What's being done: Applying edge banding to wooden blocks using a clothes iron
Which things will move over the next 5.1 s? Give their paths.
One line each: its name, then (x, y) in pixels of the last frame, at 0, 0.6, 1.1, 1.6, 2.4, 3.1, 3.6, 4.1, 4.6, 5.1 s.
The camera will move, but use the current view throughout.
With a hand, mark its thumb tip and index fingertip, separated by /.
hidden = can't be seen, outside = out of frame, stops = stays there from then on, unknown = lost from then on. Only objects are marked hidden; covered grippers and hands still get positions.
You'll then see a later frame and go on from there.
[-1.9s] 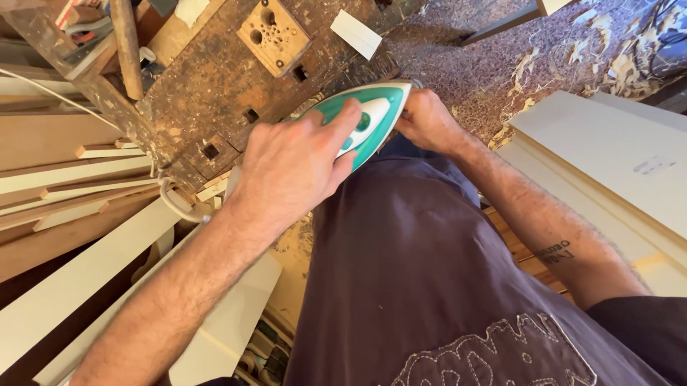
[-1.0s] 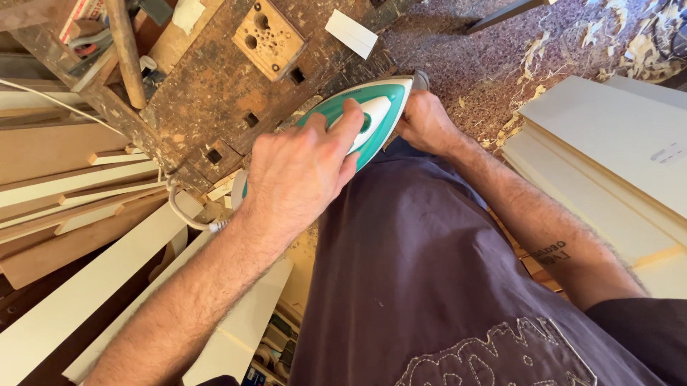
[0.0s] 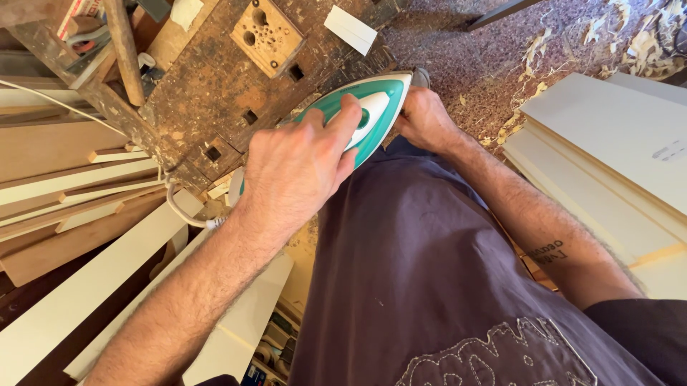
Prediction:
teal and white clothes iron: (336, 129) (335, 130) (336, 130) (334, 128) (335, 130) (331, 133) (291, 165) (133, 143) (111, 131) (139, 152)
long narrow white board: hidden hidden hidden hidden hidden hidden (364, 120) (353, 123) (352, 121) (350, 115)
left hand: (354, 153)/(342, 106) (352, 153)/(342, 104) (358, 152)/(343, 107) (356, 152)/(343, 102) (356, 151)/(344, 106) (349, 156)/(337, 109) (296, 184)/(283, 149) (122, 175)/(80, 161) (110, 160)/(69, 170) (128, 194)/(83, 219)
right hand: (391, 113)/(390, 111) (391, 112)/(391, 112) (391, 113)/(390, 111) (390, 112)/(392, 113) (391, 113)/(390, 112) (386, 111)/(390, 114) (361, 120)/(363, 109) (356, 123)/(352, 113) (356, 120)/(349, 110) (356, 116)/(351, 100)

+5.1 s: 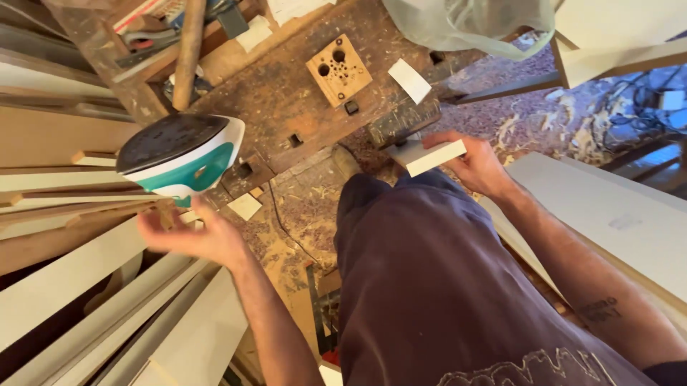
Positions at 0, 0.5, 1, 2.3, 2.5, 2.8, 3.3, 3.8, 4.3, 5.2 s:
square wooden block with drilled holes: (339, 71) (339, 71) (383, 92) (419, 138) (408, 151) (413, 153) (421, 156) (311, 161) (317, 86) (317, 86)
long narrow white board: (424, 154) (430, 160) (437, 160) (461, 137) (456, 147) (434, 159) (468, 144) (441, 176) (456, 170) (489, 133)
left hand: (189, 200)/(140, 220) (383, 103)/(333, 30) (430, 121)/(387, 52) (466, 174)/(460, 91) (457, 178)/(447, 99) (389, 218)/(372, 161) (475, 181)/(465, 106) (367, 165)/(344, 123) (493, 99)/(444, 64) (542, 117)/(508, 93)
right hand: (432, 156)/(425, 142) (442, 156)/(435, 148) (456, 163)/(450, 140) (442, 158)/(435, 141) (451, 159)/(447, 147) (450, 159)/(446, 147) (457, 165)/(451, 165) (461, 173)/(452, 169) (474, 175)/(461, 165) (504, 153)/(476, 152)

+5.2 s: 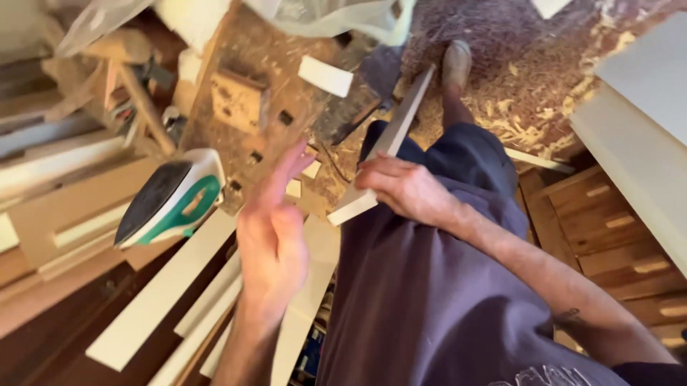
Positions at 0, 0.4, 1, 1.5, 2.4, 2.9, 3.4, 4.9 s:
long narrow white board: (384, 152) (388, 129) (378, 171) (305, 217) (261, 226) (252, 224) (247, 220) (247, 220)
left hand: (337, 198)/(324, 154) (390, 174)/(368, 145) (229, 293)/(260, 243) (295, 320)/(284, 304) (292, 328)/(286, 311) (292, 321)/(286, 304) (317, 294)/(307, 274) (321, 241)/(318, 224)
right hand: (368, 199)/(358, 187) (369, 199)/(368, 191) (368, 208)/(355, 210) (284, 252)/(281, 244) (240, 252)/(237, 245) (235, 252)/(222, 243) (463, 201)/(471, 201) (294, 280)/(289, 267)

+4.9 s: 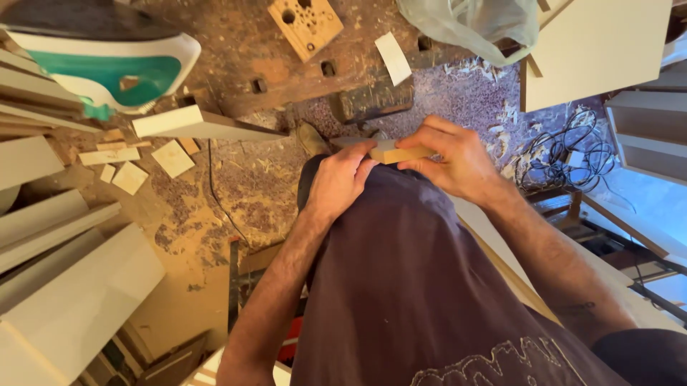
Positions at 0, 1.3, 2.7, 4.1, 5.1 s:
teal and white clothes iron: (105, 59) (105, 59) (111, 46) (312, 167) (316, 167)
long narrow white board: (389, 151) (402, 120) (399, 125) (421, 145) (427, 144)
short white edge banding strip: (394, 58) (394, 58) (452, 69) (407, 139) (410, 136)
left hand: (374, 161)/(377, 142) (425, 143)/(450, 112) (119, 70)/(64, 34) (388, 191)/(373, 144) (382, 183)/(370, 148)
right hand: (397, 164)/(398, 148) (417, 135)/(417, 126) (452, 75)/(463, 57) (438, 148)/(434, 132) (433, 146)/(431, 128)

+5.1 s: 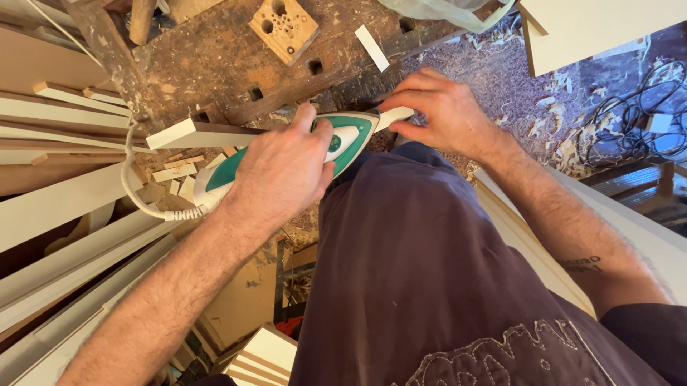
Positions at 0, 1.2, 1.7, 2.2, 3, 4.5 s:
teal and white clothes iron: (295, 159) (367, 101) (379, 93) (381, 92) (378, 91) (391, 92)
left hand: (332, 165)/(317, 133) (397, 117)/(384, 83) (398, 116)/(389, 75) (396, 119)/(388, 72) (395, 120)/(386, 70) (405, 120)/(392, 78)
right hand: (388, 124)/(383, 106) (404, 116)/(404, 112) (403, 106)/(402, 100) (405, 106)/(403, 101) (402, 108)/(402, 102) (410, 106)/(408, 105)

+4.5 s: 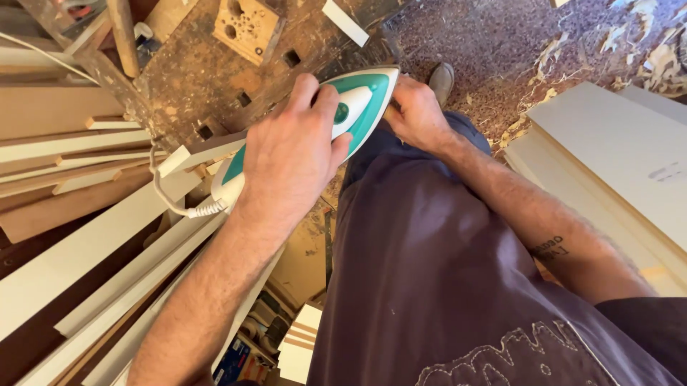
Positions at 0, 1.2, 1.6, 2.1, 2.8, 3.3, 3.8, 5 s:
teal and white clothes iron: (313, 129) (321, 130) (318, 131) (320, 133) (322, 136) (126, 148) (26, 129) (67, 117)
left hand: (351, 141)/(325, 100) (359, 144)/(333, 103) (361, 142)/(333, 102) (356, 145)/(329, 104) (355, 147)/(330, 113) (135, 164)/(79, 132) outside (48, 202)/(28, 178)
right hand: (381, 102)/(379, 100) (391, 102)/(384, 98) (390, 103)/(386, 99) (388, 103)/(384, 101) (389, 105)/(378, 97) (370, 115)/(366, 103) (359, 116)/(350, 107) (362, 115)/(359, 101)

